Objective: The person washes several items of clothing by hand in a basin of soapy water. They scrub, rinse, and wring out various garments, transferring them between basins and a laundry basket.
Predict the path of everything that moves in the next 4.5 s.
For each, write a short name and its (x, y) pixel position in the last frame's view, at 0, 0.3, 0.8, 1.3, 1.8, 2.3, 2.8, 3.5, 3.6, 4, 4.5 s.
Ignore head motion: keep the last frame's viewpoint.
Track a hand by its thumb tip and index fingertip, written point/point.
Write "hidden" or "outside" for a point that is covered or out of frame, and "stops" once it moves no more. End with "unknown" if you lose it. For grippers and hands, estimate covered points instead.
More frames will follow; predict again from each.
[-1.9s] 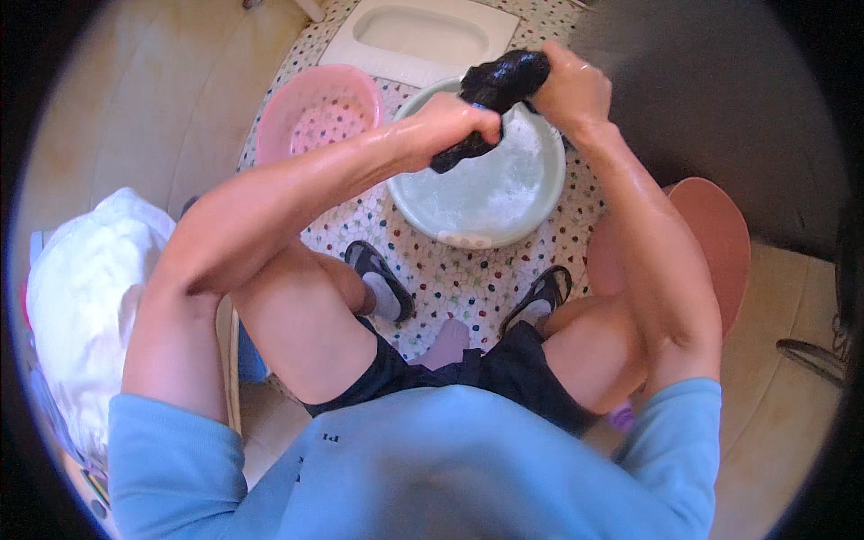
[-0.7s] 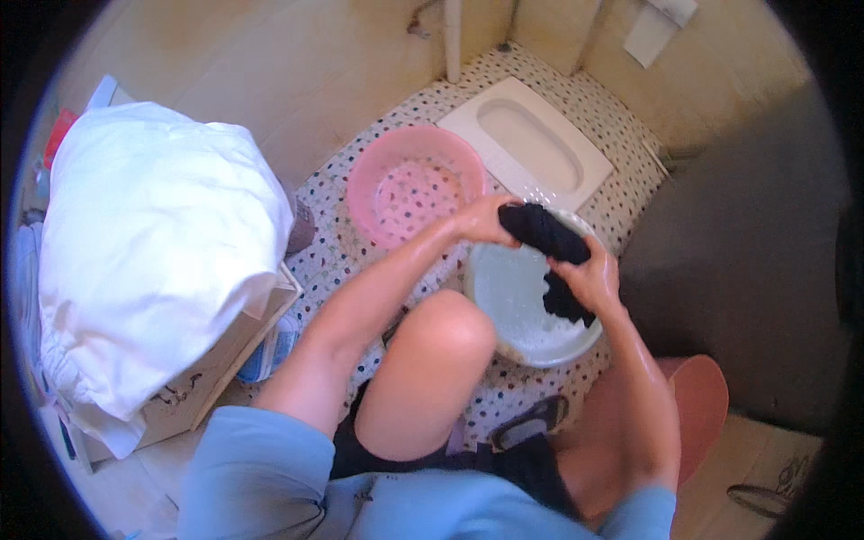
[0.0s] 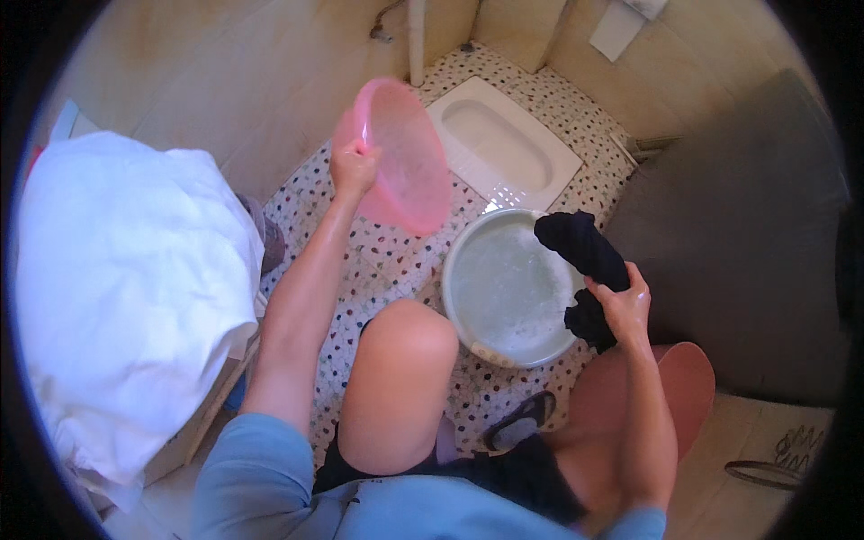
black wet garment: (589, 263) (599, 267) (450, 196) (363, 231) (370, 226) stops
pink plastic basin: (394, 157) (397, 80) (415, 180) (351, 224) (360, 224) stops
pale green basin with white handles: (518, 288) (518, 288) (518, 288) (511, 286) (528, 257) (528, 225) (529, 209) (520, 194) (522, 187) (514, 179) (546, 172)
left hand: (371, 147)/(368, 158) (394, 138)/(382, 139) (346, 207)/(344, 203) (321, 272)/(322, 271) (345, 340)/(349, 350) (338, 382)/(336, 383) (334, 386)/(329, 390) (331, 396)/(326, 397) (332, 396)/(328, 399) (325, 398)/(325, 404) (325, 401)/(325, 402)
right hand: (594, 279)/(612, 267) (603, 279)/(622, 268) (512, 163)/(539, 155) (518, 351)/(513, 353) (548, 316)/(550, 316) (567, 264)/(566, 268) (576, 221)/(574, 218) (574, 164)/(570, 170) (572, 156)/(570, 164) (549, 139)/(556, 148) (526, 123)/(546, 126)

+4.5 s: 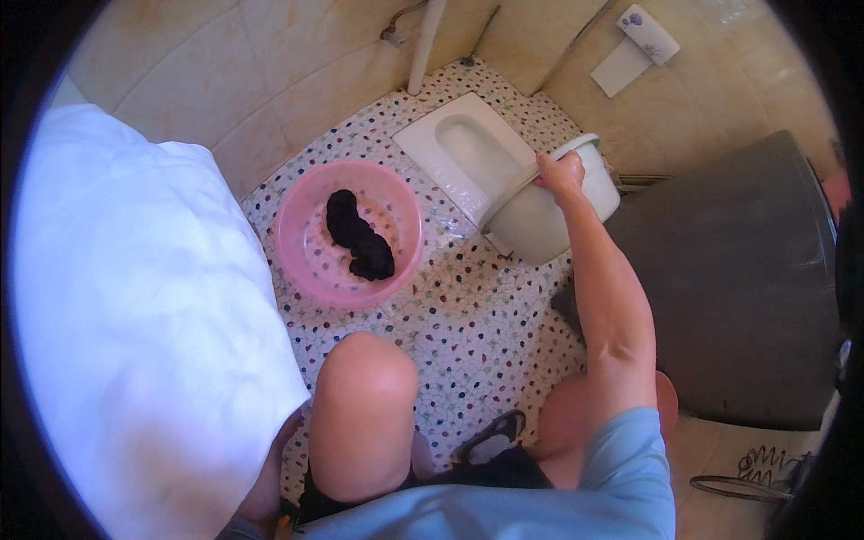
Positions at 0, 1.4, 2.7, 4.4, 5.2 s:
pale green basin with white handles: (547, 205) (521, 320) (513, 312) (505, 305) (518, 303)
white basin with green marks: hidden (611, 435) (609, 436) (592, 361) (663, 416)
left hand: (300, 410)/(299, 411) (467, 362)/(468, 373) (474, 359)/(467, 365) (484, 296)/(481, 293) (481, 318)/(477, 308)
right hand: (539, 156)/(556, 161) (645, 391)/(638, 392) (604, 456)/(596, 456) (631, 408)/(622, 408) (661, 479)/(660, 472)

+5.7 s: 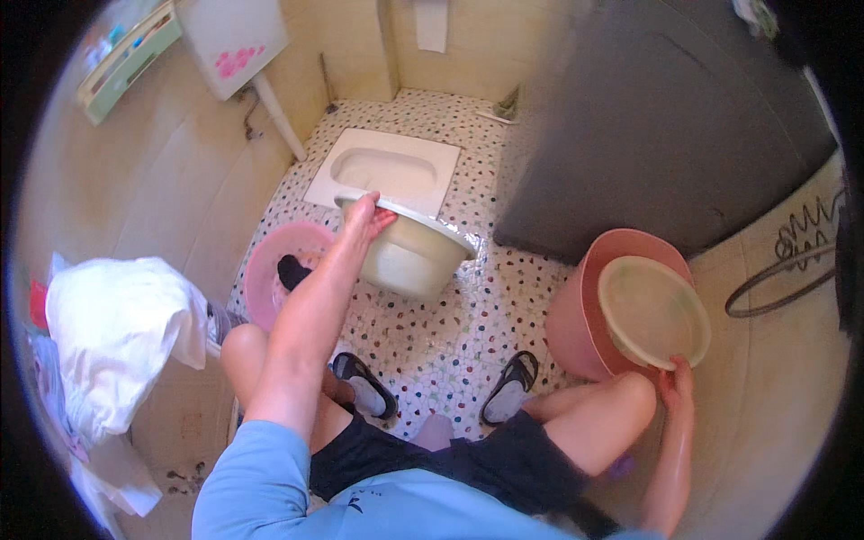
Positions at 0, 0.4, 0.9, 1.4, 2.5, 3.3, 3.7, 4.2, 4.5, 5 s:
pale green basin with white handles: (409, 248) (363, 139) (398, 205) (439, 274) (437, 276) (431, 269) (439, 274) (444, 273) (439, 274) (433, 278)
white basin with green marks: (653, 312) (644, 328) (616, 323) (622, 316) (603, 284) (497, 307) (512, 264) (514, 240) (671, 284) (622, 323)
left hand: (378, 193)/(384, 199) (400, 158)/(385, 163) (361, 206)/(350, 218) (396, 318)/(391, 330) (386, 302)/(386, 305) (395, 316)/(398, 321) (399, 312)/(401, 318) (394, 313)/(395, 319) (392, 313)/(394, 318) (378, 317)/(382, 321)
right hand: (673, 356)/(668, 350) (654, 354)/(666, 346) (626, 342)/(628, 342) (628, 341)/(627, 342) (651, 356)/(648, 347) (550, 337)/(550, 332) (562, 285)/(562, 264) (603, 298)/(592, 255) (699, 351)/(716, 314) (621, 344)/(628, 343)

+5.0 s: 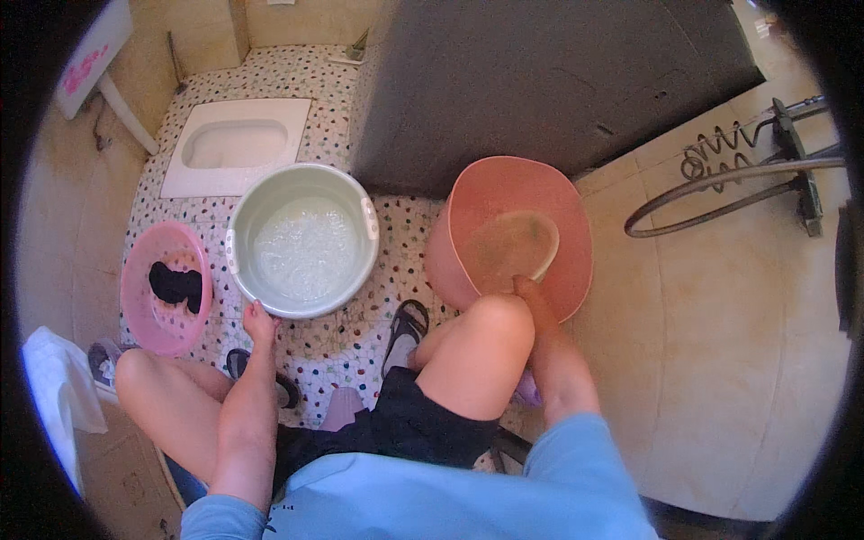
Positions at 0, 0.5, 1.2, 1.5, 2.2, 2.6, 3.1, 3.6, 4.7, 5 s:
white basin with green marks: (513, 252) (503, 245) (528, 227) (495, 209) (386, 196) (346, 160) (558, 237) (527, 251) (549, 215) (496, 204)
left hand: (256, 299)/(262, 302) (253, 299)/(260, 301) (257, 292)/(261, 296) (266, 291)/(271, 296) (270, 293)/(274, 299) (269, 295)/(272, 299) (264, 298)/(269, 300) (259, 302)/(266, 306) (271, 291)/(274, 294) (272, 290)/(277, 295)
right hand: (516, 275)/(524, 272) (511, 271)/(511, 272) (566, 282)/(563, 275) (556, 280)/(548, 276) (462, 237)/(459, 223) (454, 209)/(454, 150) (575, 279)/(600, 250) (526, 271)/(557, 262) (577, 272)/(570, 270) (552, 266)/(552, 261)

